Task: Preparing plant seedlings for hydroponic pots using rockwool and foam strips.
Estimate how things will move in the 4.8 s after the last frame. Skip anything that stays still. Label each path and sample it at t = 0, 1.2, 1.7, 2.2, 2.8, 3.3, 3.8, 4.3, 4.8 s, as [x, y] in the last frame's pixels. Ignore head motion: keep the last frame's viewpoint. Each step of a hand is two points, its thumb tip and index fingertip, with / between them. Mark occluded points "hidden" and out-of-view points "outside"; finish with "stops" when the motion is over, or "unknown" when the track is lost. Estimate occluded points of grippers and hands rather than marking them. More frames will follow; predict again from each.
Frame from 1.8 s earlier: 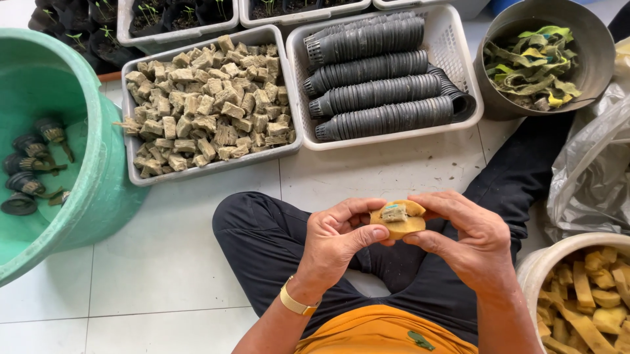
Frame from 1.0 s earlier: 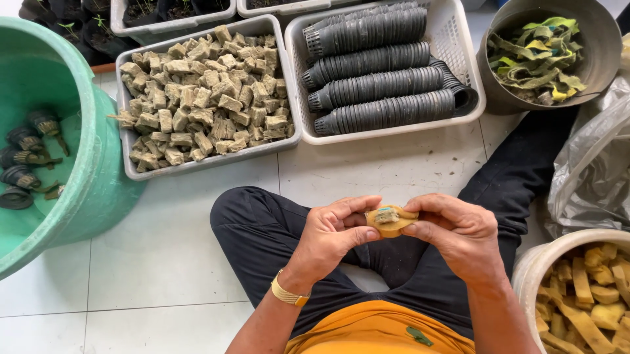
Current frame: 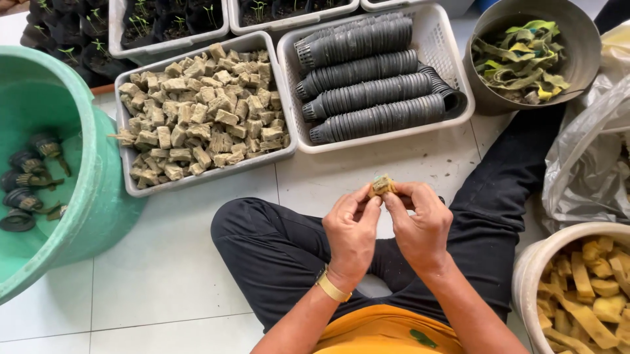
rockwool plug wrapped in yellow foam with blue wick: [382, 186] [386, 204] [387, 196] [399, 202] [530, 180] [558, 178] [557, 183] [502, 192] [405, 209]
single black net pot: hidden hidden hidden hidden hidden hidden hidden [432, 181] [399, 205]
left hand: [376, 199]/[374, 185] [377, 216]/[378, 209] [377, 211]/[375, 204] [390, 209]/[400, 196] [460, 102]/[462, 93] [459, 99]/[462, 94] [450, 85]/[446, 86] [419, 167]/[419, 162] [388, 193]/[388, 191]
right hand: [385, 194]/[393, 187] [397, 211]/[397, 201] [389, 213]/[395, 195] [404, 216]/[404, 204] [531, 196]/[544, 179] [556, 193]/[575, 177] [555, 199]/[576, 183] [501, 202]/[521, 188] [410, 220]/[420, 202]

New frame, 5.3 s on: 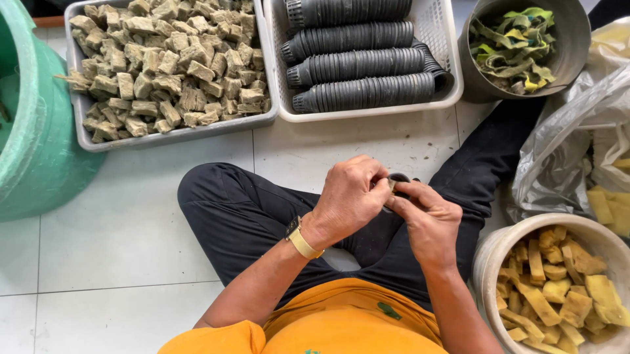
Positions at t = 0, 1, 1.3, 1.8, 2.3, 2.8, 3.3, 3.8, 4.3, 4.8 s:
rockwool plug wrapped in yellow foam with blue wick: [390, 186] [387, 206] [392, 204] [385, 209] [379, 211] [368, 203] [367, 201] [371, 211] [383, 208] [398, 197]
single black net pot: [397, 185] [396, 204] [401, 203] [396, 208] [384, 211] [372, 204] [371, 203] [375, 211] [393, 201] [411, 192]
left hand: [385, 180]/[383, 178] [368, 207]/[377, 196] [375, 206]/[377, 207] [371, 227]/[368, 185] [386, 219]/[387, 186] [386, 214]/[380, 179] [378, 220]/[375, 185] [375, 236]/[393, 196] [376, 204]/[389, 201] [379, 204]/[381, 202]
right hand: [393, 200]/[398, 187] [409, 205]/[402, 201] [414, 206]/[407, 199] [407, 213]/[402, 203] [386, 214]/[381, 202] [399, 229]/[403, 201] [365, 240]/[380, 202] [385, 243]/[386, 204] [399, 225]/[392, 210] [415, 211]/[409, 200]

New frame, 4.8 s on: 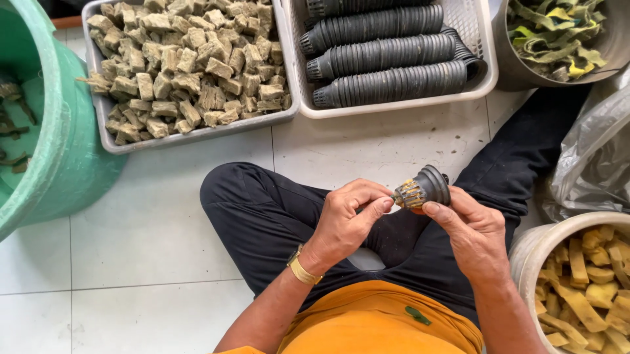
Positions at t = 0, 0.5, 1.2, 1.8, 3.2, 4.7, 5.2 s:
rockwool plug wrapped in yellow foam with blue wick: [409, 195] [404, 194] [414, 224] [410, 250] [393, 241] [412, 213] [399, 215]
single black net pot: [423, 189] [420, 192] [422, 225] [430, 254] [406, 238] [418, 217] [403, 223]
left hand: [389, 203]/[390, 200] [389, 214]/[385, 193] [401, 240]/[409, 205] [409, 265]/[421, 232] [389, 226]/[410, 232] [408, 233]/[409, 194] [394, 229]/[396, 199]
right hand: [427, 208]/[421, 196] [419, 212]/[419, 198] [398, 251]/[424, 212] [402, 301]/[427, 251] [406, 271]/[400, 235] [400, 232]/[432, 203] [394, 250]/[411, 214]

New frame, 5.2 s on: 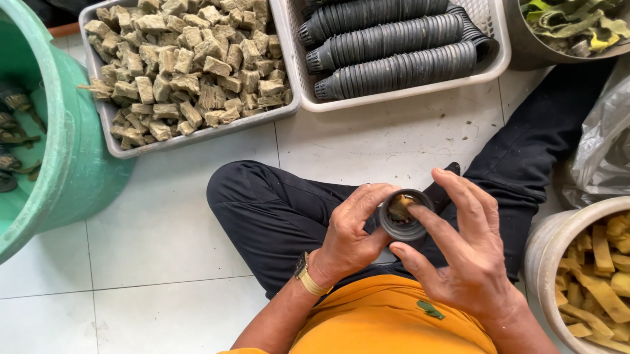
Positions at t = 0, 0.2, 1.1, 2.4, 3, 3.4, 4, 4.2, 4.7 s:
single black net pot: [406, 214] [412, 215] outside hidden hidden hidden hidden hidden hidden
white plastic basket of stacked net pots: [396, 33] [396, 33] [396, 33] [376, 38] [395, 86] [400, 93] [391, 92] [390, 93] [406, 84]
short stack of black net pots: [474, 33] [474, 33] [474, 33] [474, 33] [522, 118] [466, 136] [492, 124] [503, 112] [533, 105]
left hand: [397, 221]/[398, 190] [393, 223]/[397, 193] outside [226, 125]/[234, 125] [343, 153]/[341, 147] [346, 156]/[348, 149] [345, 158]/[346, 151] [345, 161]/[346, 154] [446, 194]/[454, 177]
right hand: [396, 243]/[413, 205] [388, 244]/[409, 206] [393, 207]/[408, 188] [429, 131]/[434, 119] [388, 203]/[393, 188] [413, 189]/[440, 143] [482, 130]/[473, 106] [494, 117]/[487, 97] [503, 107]/[493, 95]

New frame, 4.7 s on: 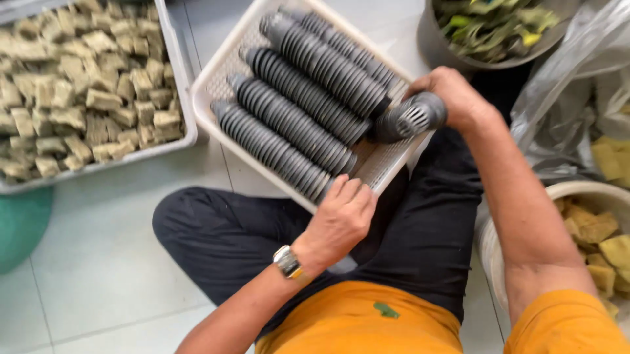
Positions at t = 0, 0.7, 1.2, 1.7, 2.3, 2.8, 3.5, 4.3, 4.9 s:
white plastic basket of stacked net pots: [311, 102] [325, 115] [313, 116] [305, 121] [308, 117] [297, 117] [302, 99] [309, 81] [306, 96]
short stack of black net pots: [408, 118] [403, 122] [403, 123] [404, 121] [401, 129] [403, 132] [389, 145] [384, 142] [376, 146]
left hand: [364, 207]/[370, 189] [346, 215]/[340, 200] [330, 223]/[349, 191] [331, 202]/[329, 203] [325, 197]/[333, 180] [287, 189]/[271, 141] [267, 143]/[239, 126] [290, 148]/[272, 117] [364, 162]/[362, 128]
right hand: [416, 111]/[405, 100] [416, 113]/[407, 100] [410, 121]/[401, 109] [410, 121]/[397, 105] [405, 128]/[393, 114] [402, 133]/[389, 124] [387, 146]/[375, 137] [387, 138]/[377, 132] [388, 139]/[374, 132]

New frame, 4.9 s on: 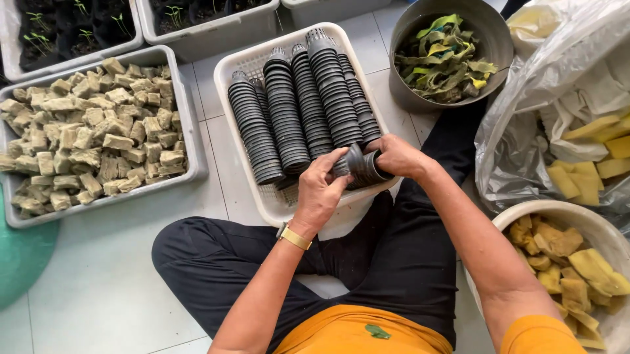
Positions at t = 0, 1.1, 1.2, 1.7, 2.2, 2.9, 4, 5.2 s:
short stack of black net pots: [362, 167] [362, 171] [363, 174] [359, 174] [361, 169] [357, 167] [349, 167] [281, 201]
left hand: [350, 179]/[347, 149] [270, 190]/[276, 170] [269, 187]/[272, 172] [254, 162]/[253, 140] [265, 183]/[248, 139] [336, 179]/[329, 171] [332, 192]/[325, 174] [235, 198]/[221, 182]
right hand: [373, 162]/[361, 157] [378, 163]/[365, 158] [373, 166]/[365, 161] [366, 167]/[359, 162] [385, 156]/[373, 141] [367, 170]/[375, 162] [364, 171]/[371, 160] [332, 200]/[329, 204]

